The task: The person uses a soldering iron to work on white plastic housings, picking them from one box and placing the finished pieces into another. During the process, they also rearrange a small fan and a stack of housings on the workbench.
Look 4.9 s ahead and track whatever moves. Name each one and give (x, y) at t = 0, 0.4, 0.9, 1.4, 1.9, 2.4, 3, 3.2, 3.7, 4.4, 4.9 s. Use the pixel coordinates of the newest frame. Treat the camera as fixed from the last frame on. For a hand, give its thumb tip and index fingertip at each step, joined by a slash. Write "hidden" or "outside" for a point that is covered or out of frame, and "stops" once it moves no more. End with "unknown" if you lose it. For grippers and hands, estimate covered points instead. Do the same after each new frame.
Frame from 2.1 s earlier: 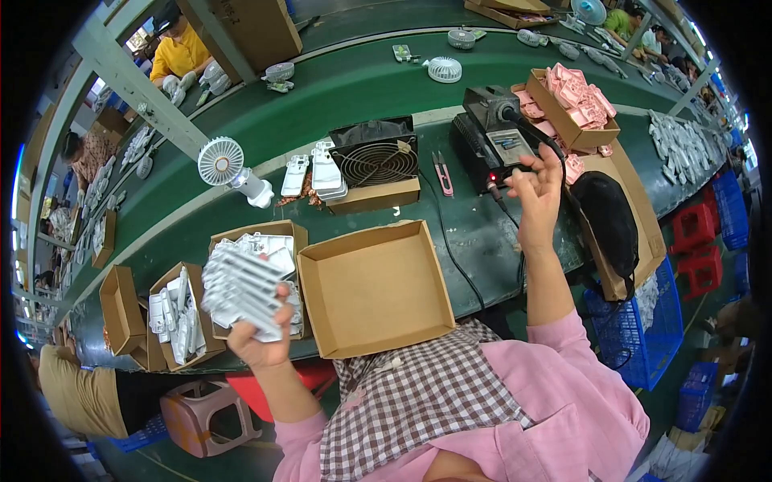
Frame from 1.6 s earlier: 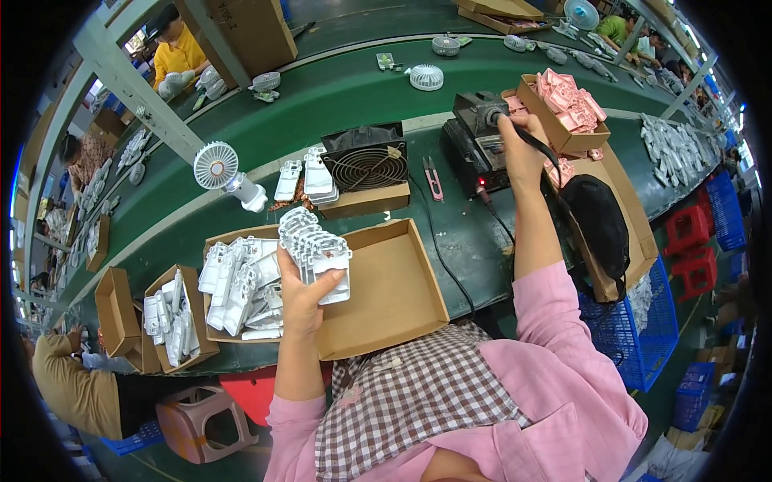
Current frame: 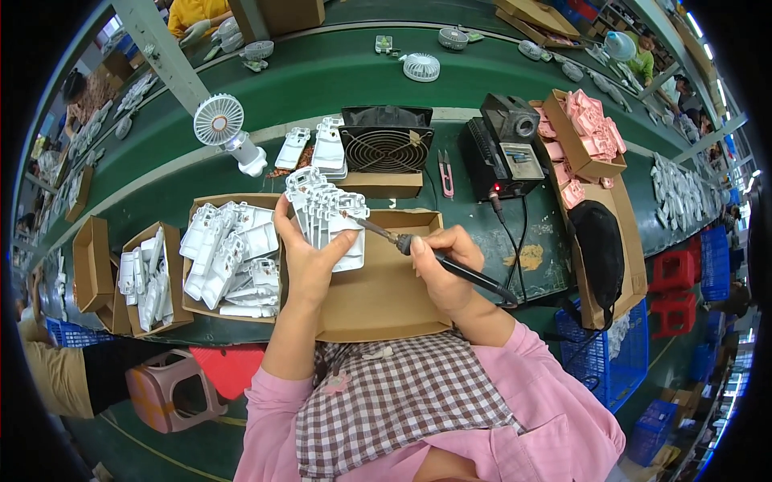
white plastic housing: hidden hidden hidden hidden hidden (349, 242) (355, 278) stops
right hand: (414, 243)/(428, 248) (415, 243)/(428, 248) (418, 240)/(429, 246) (410, 243)/(423, 246) (408, 244)/(420, 244) (434, 247)/(440, 247) (412, 241)/(426, 246) (410, 242)/(425, 248) (412, 241)/(426, 248) (409, 240)/(422, 245) (420, 240)/(431, 247)

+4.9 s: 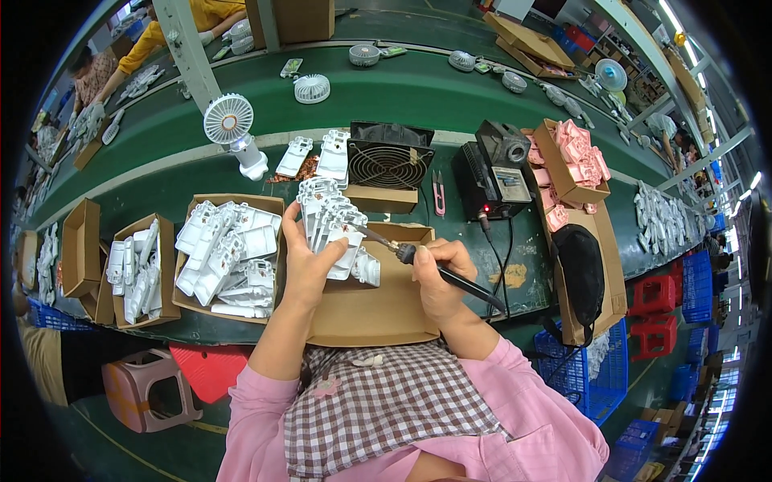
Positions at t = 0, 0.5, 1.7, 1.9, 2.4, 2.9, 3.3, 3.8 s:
white plastic housing: hidden (347, 266) (366, 312) stops
left hand: (342, 237)/(302, 203) (329, 233)/(298, 201) (336, 233)/(304, 205) (336, 230)/(309, 205) (338, 228)/(318, 203) (339, 230)/(319, 203) (338, 232)/(318, 203) (340, 240)/(333, 208)
right hand: (415, 251)/(425, 258) (418, 254)/(428, 261) (399, 251)/(412, 258) (409, 252)/(420, 257) (404, 254)/(417, 257) (398, 253)/(411, 255) (396, 252)/(408, 254) (422, 256)/(432, 259)

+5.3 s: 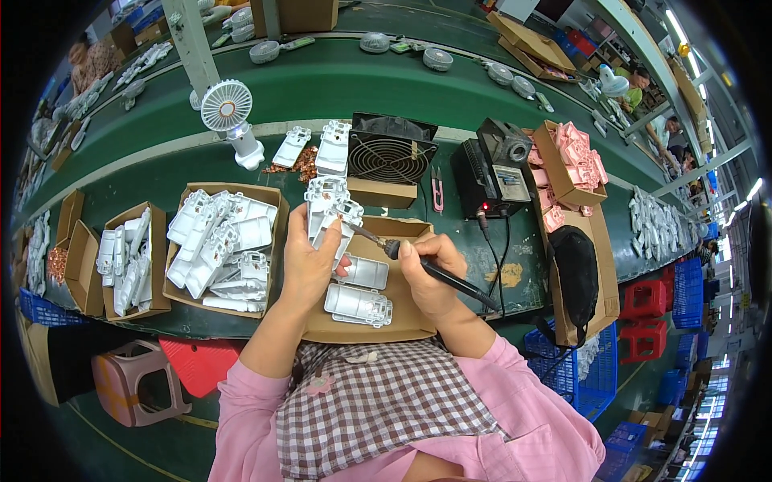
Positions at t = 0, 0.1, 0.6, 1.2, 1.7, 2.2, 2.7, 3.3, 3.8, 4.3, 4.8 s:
black soldering iron: (420, 263) (420, 263) (422, 261) (435, 263) (442, 265) (433, 263) (427, 264) (435, 265) (459, 252) (458, 257) (441, 259)
white plastic housing: hidden hidden hidden (343, 245) (350, 257) (369, 273) stops
left hand: (338, 222)/(322, 209) (339, 222)/(322, 209) (341, 224)/(325, 212) (341, 226)/(327, 212) (345, 234)/(346, 212) (342, 225)/(337, 209) (340, 228)/(327, 208) (331, 231)/(304, 205) (337, 221)/(317, 198) (331, 224)/(310, 202) (327, 229)/(316, 213)
right hand: (400, 248)/(414, 254) (400, 248)/(414, 255) (402, 247)/(415, 253) (421, 245)/(430, 253) (434, 253)/(441, 256) (420, 246)/(429, 252) (411, 247)/(421, 256) (412, 243)/(422, 258) (459, 235)/(457, 247) (454, 236)/(456, 246) (430, 249)/(440, 250)

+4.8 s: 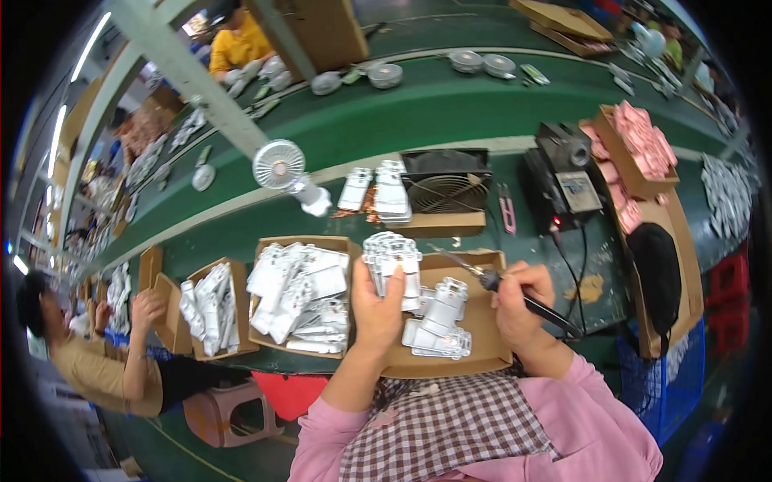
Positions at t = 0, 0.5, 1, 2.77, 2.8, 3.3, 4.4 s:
black soldering iron: (513, 293) (503, 298) (523, 291) (496, 295) stops
stack of white plastic housings: (393, 265) (399, 267) (413, 264) (410, 267) (411, 267) (410, 266) (399, 271)
left hand: (400, 270)/(388, 256) (406, 272)/(396, 255) (418, 268)/(398, 247) (415, 272)/(401, 250) (415, 272)/(401, 250) (415, 272)/(400, 249) (404, 268)/(403, 258)
right hand: (501, 283)/(511, 283) (486, 289)/(497, 288) (515, 271)/(519, 284) (476, 285)/(488, 286) stops

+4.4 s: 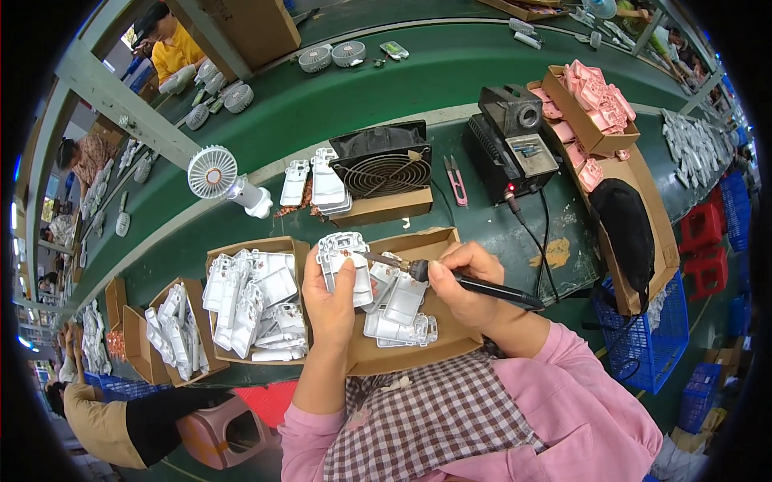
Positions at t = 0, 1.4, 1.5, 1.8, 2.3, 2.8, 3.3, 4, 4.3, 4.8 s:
black soldering iron: (451, 278) (445, 278) (445, 279) (443, 279) (442, 277) (446, 277) (445, 278) (445, 276) (438, 280) (436, 279)
right hand: (431, 269)/(443, 269) (421, 271)/(436, 271) (420, 271)/(435, 272) (419, 272)/(434, 272) (419, 272)/(432, 271) (424, 269)/(440, 271) (420, 271)/(434, 274) (422, 270)/(434, 271) (416, 273)/(428, 274) (412, 276)/(427, 275)

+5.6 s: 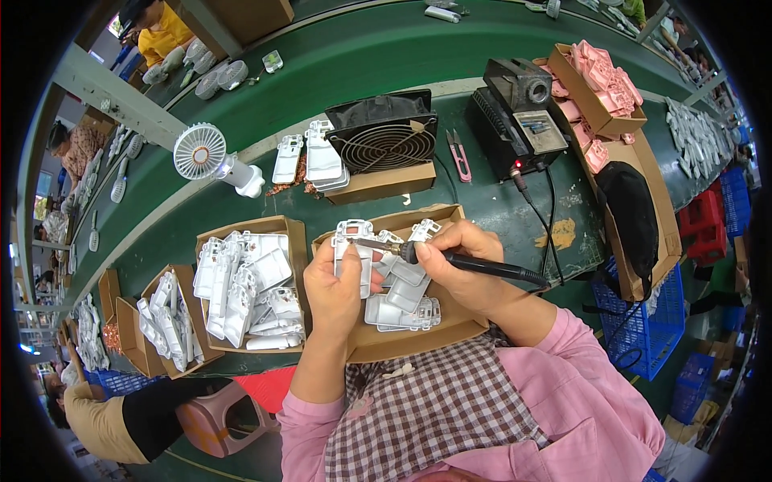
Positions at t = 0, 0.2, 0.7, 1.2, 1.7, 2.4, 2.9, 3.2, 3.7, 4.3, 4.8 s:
black soldering iron: (446, 258) (440, 258) (471, 247) (461, 248) (461, 248) (461, 248) (463, 246) (463, 246) stops
stack of white plastic housings: (353, 255) (350, 257) (374, 265) stops
stack of white plastic housings: hidden hidden (209, 271) (213, 263) (188, 272) (218, 264) (221, 261) (221, 265) (213, 323) (205, 330) (245, 332)
left hand: (352, 246)/(363, 236) (351, 246)/(361, 237) (262, 285)/(253, 273) (228, 287)/(213, 271) (192, 278)/(187, 276) (213, 269)/(199, 255) (227, 264)/(224, 252) (222, 267)/(213, 254) (218, 325)/(210, 303) (213, 338)/(204, 312) (257, 341)/(217, 310)
right hand: (419, 254)/(433, 253) (418, 254)/(432, 253) (453, 233)/(466, 241) (438, 235)/(451, 240) (438, 236)/(452, 240) (439, 236)/(453, 240) (441, 236)/(454, 239) (441, 235)/(454, 237) (442, 233)/(456, 237) stops

